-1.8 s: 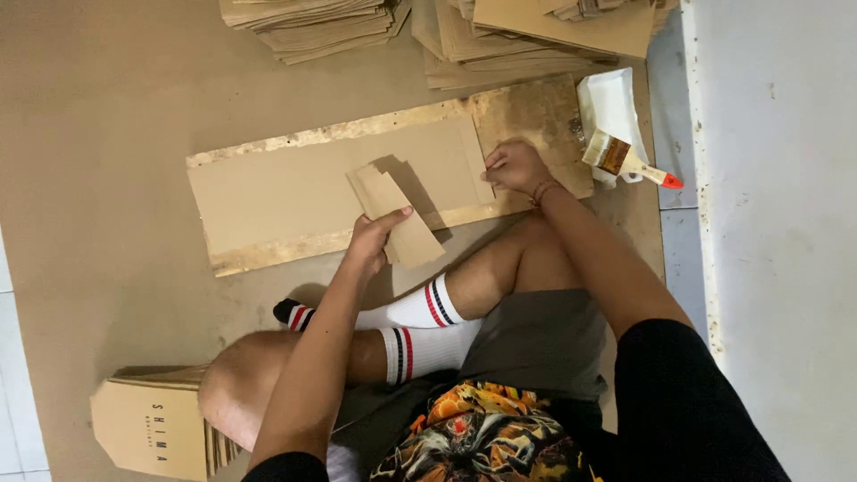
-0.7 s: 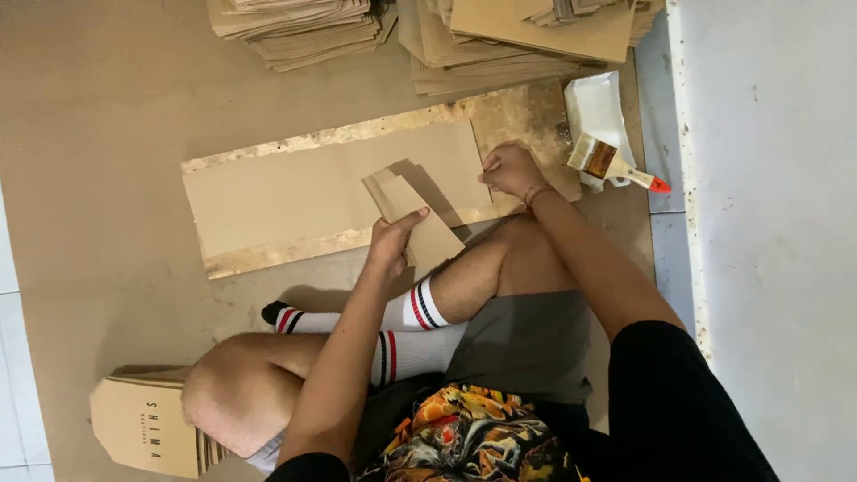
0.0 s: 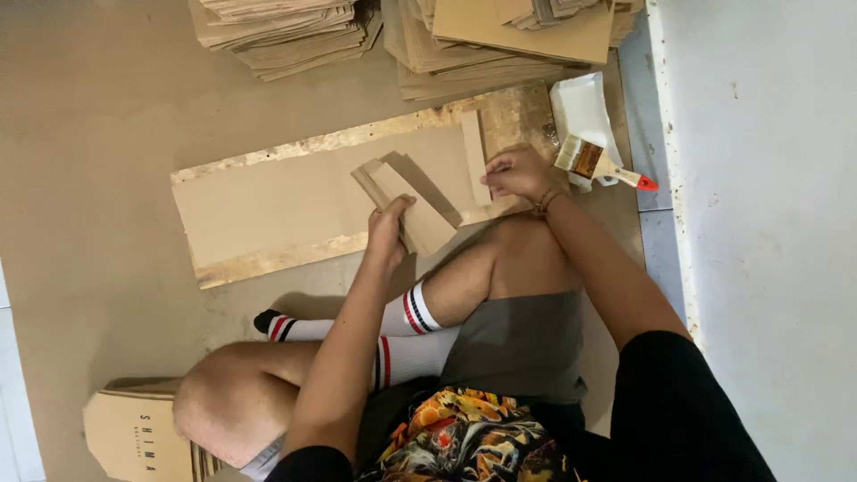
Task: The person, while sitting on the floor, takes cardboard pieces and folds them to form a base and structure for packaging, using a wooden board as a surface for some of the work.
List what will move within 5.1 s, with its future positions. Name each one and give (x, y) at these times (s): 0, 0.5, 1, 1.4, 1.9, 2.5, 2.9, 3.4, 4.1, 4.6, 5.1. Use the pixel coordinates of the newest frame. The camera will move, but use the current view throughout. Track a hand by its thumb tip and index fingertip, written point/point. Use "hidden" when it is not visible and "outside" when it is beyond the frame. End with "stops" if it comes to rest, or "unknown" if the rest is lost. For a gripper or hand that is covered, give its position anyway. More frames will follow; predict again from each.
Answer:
bundle of cardboard strips: (404, 206) (416, 208) (420, 206) (423, 205) (413, 197) (423, 200) (429, 199) (430, 200) (449, 181) (443, 186) (441, 195)
brown cardboard strip: hidden hidden hidden hidden hidden (452, 187) (501, 159) (503, 160) hidden hidden hidden
brown cardboard strip: hidden hidden hidden hidden hidden hidden hidden hidden (475, 176) (516, 151) (518, 160)
left hand: (419, 194)/(409, 195) (433, 198)/(422, 196) (437, 196)/(426, 193) (441, 195)/(427, 191) (431, 183)/(417, 183) (449, 188)/(436, 184) (447, 191)/(437, 187) (447, 192)/(438, 188) (475, 171)/(457, 170) (458, 176)/(455, 173) (451, 182)/(443, 182)
right hand: (484, 180)/(484, 169) (477, 179)/(481, 170) (495, 181)/(494, 170) (487, 180)/(492, 171) (505, 177)/(503, 167) (486, 198)/(485, 189) (514, 182)/(513, 173) (517, 183)/(519, 177) (520, 199)/(520, 195) (529, 194)/(532, 189) (538, 196)/(539, 201)

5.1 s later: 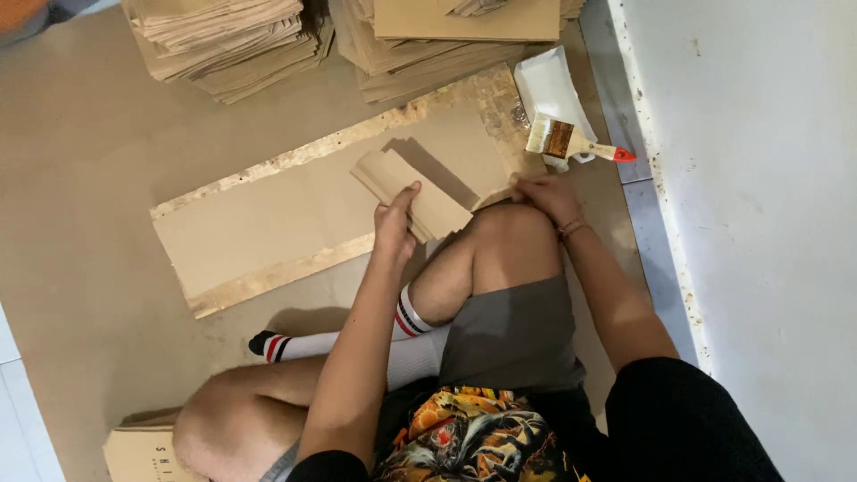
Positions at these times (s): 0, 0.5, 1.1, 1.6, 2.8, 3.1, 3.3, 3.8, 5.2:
bundle of cardboard strips: (411, 195) (414, 183) (410, 201) (412, 202) (422, 193) (425, 193) (425, 189) (438, 176) (427, 188)
brown cardboard strip: hidden (428, 174) (424, 194) (428, 194) (502, 141) (505, 138) (505, 137) hidden hidden
brown cardboard strip: hidden hidden hidden hidden hidden hidden hidden (460, 161) (513, 135)
left hand: (419, 182)/(413, 182) (429, 160)/(418, 168) (423, 180)/(411, 186) (423, 183)/(413, 186) (433, 180)/(427, 174) (436, 180)/(429, 176) (439, 176)/(429, 175) (460, 154)/(447, 157) (441, 175)/(434, 171)
right hand: (512, 182)/(515, 187) (509, 180)/(511, 174) (510, 176)/(518, 171) (514, 176)/(519, 174) (522, 175)/(527, 175) (524, 173)/(527, 175) (527, 173)/(529, 178) (501, 191)/(502, 184) (535, 169)/(537, 172)

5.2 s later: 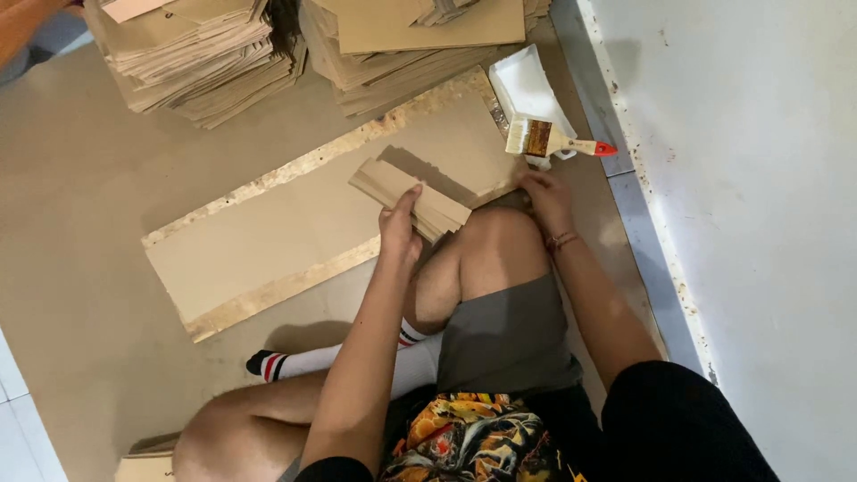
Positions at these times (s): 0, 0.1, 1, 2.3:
bundle of cardboard strips: (410, 198) (412, 197) (405, 195) (374, 220)
brown cardboard strip: hidden (426, 187) (491, 142) (487, 132)
left hand: (421, 185)/(416, 181) (423, 181)/(414, 183) (422, 177)/(414, 176) (382, 203)/(385, 211)

